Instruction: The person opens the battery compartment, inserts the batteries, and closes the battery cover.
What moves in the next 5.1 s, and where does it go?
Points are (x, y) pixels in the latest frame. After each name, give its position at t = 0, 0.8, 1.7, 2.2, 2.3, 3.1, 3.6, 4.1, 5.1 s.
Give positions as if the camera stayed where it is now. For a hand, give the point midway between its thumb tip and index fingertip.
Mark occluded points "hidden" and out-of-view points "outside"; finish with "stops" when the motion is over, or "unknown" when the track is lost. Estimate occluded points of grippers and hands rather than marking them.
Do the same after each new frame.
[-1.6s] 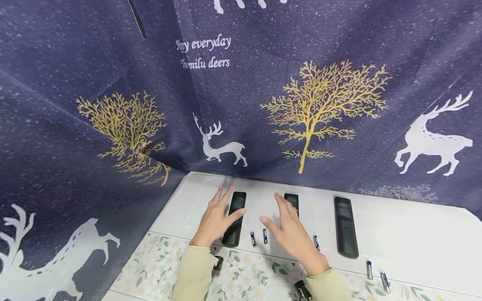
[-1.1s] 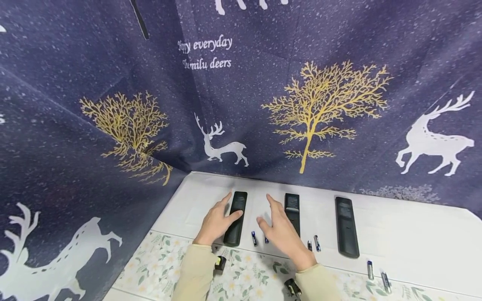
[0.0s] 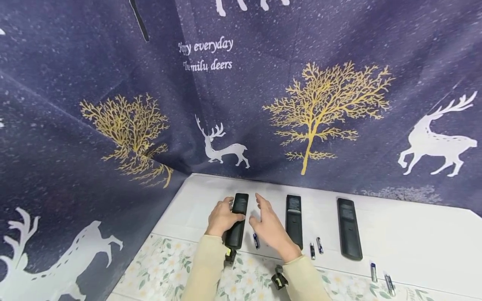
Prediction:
black remote control: (237, 222) (238, 221) (239, 214) (243, 208) (244, 208) (246, 211) stops
black battery cover: (235, 236) (237, 236) (239, 230) (245, 225) (245, 225) (248, 226) stops
left hand: (237, 207) (238, 207) (236, 198) (237, 191) stops
right hand: (253, 205) (249, 206) (240, 212) (243, 213) (243, 214) (245, 219) (247, 222) stops

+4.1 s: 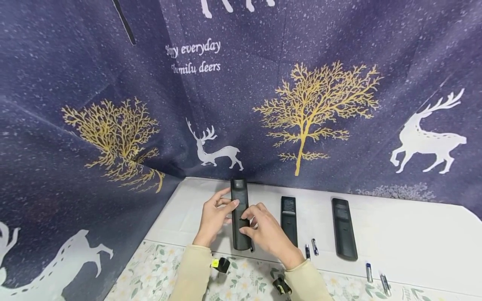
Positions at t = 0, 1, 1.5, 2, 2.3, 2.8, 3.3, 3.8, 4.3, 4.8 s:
black battery cover: (242, 229) (242, 227) (242, 223) (243, 220) (247, 217) (252, 215) (256, 209) (258, 209) (259, 211) (259, 217)
right hand: (241, 226) (241, 225) (239, 221) (242, 215) (246, 211) (252, 208) (257, 204) (260, 204) (260, 205) (261, 211)

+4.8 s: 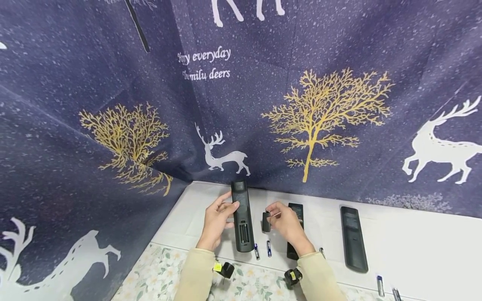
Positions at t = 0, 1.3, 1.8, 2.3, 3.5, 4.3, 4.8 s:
blue and silver battery: (257, 251) (257, 251) (257, 251) (257, 251) (255, 248) (255, 250) (257, 240)
right hand: (267, 217) (266, 225) (262, 226) (257, 235) (253, 255) (252, 251) (253, 239)

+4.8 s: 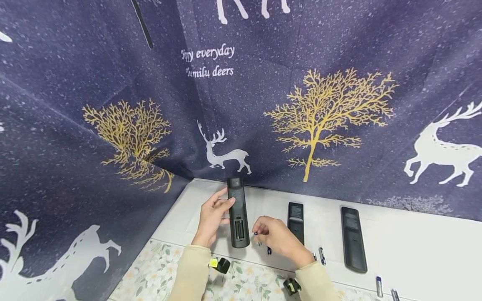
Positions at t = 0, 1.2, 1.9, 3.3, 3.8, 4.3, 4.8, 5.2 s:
blue and silver battery: (258, 238) (256, 222) (250, 223) (242, 231) stops
right hand: (253, 238) (254, 219) (249, 218) (240, 226) (251, 206) stops

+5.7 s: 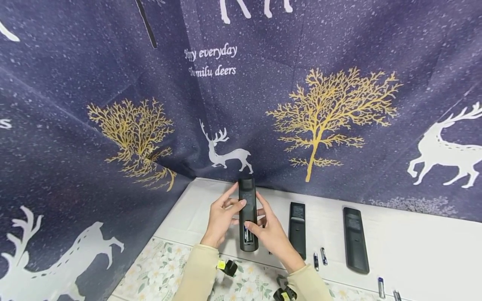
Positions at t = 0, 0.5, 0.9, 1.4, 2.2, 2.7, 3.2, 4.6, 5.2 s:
blue and silver battery: (270, 249) (270, 249) (270, 249) (270, 249) (270, 249) (270, 246) (267, 243) (253, 226) (248, 228)
right hand: (250, 208) (250, 209) (251, 208) (253, 210) (264, 234) (268, 244) (267, 248) (253, 228) (252, 235)

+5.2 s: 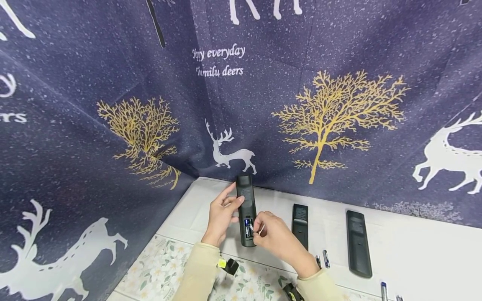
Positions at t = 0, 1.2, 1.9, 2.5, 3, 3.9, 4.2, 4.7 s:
right hand: (256, 235) (253, 218) (257, 212) (256, 212) (262, 212) (266, 227) stops

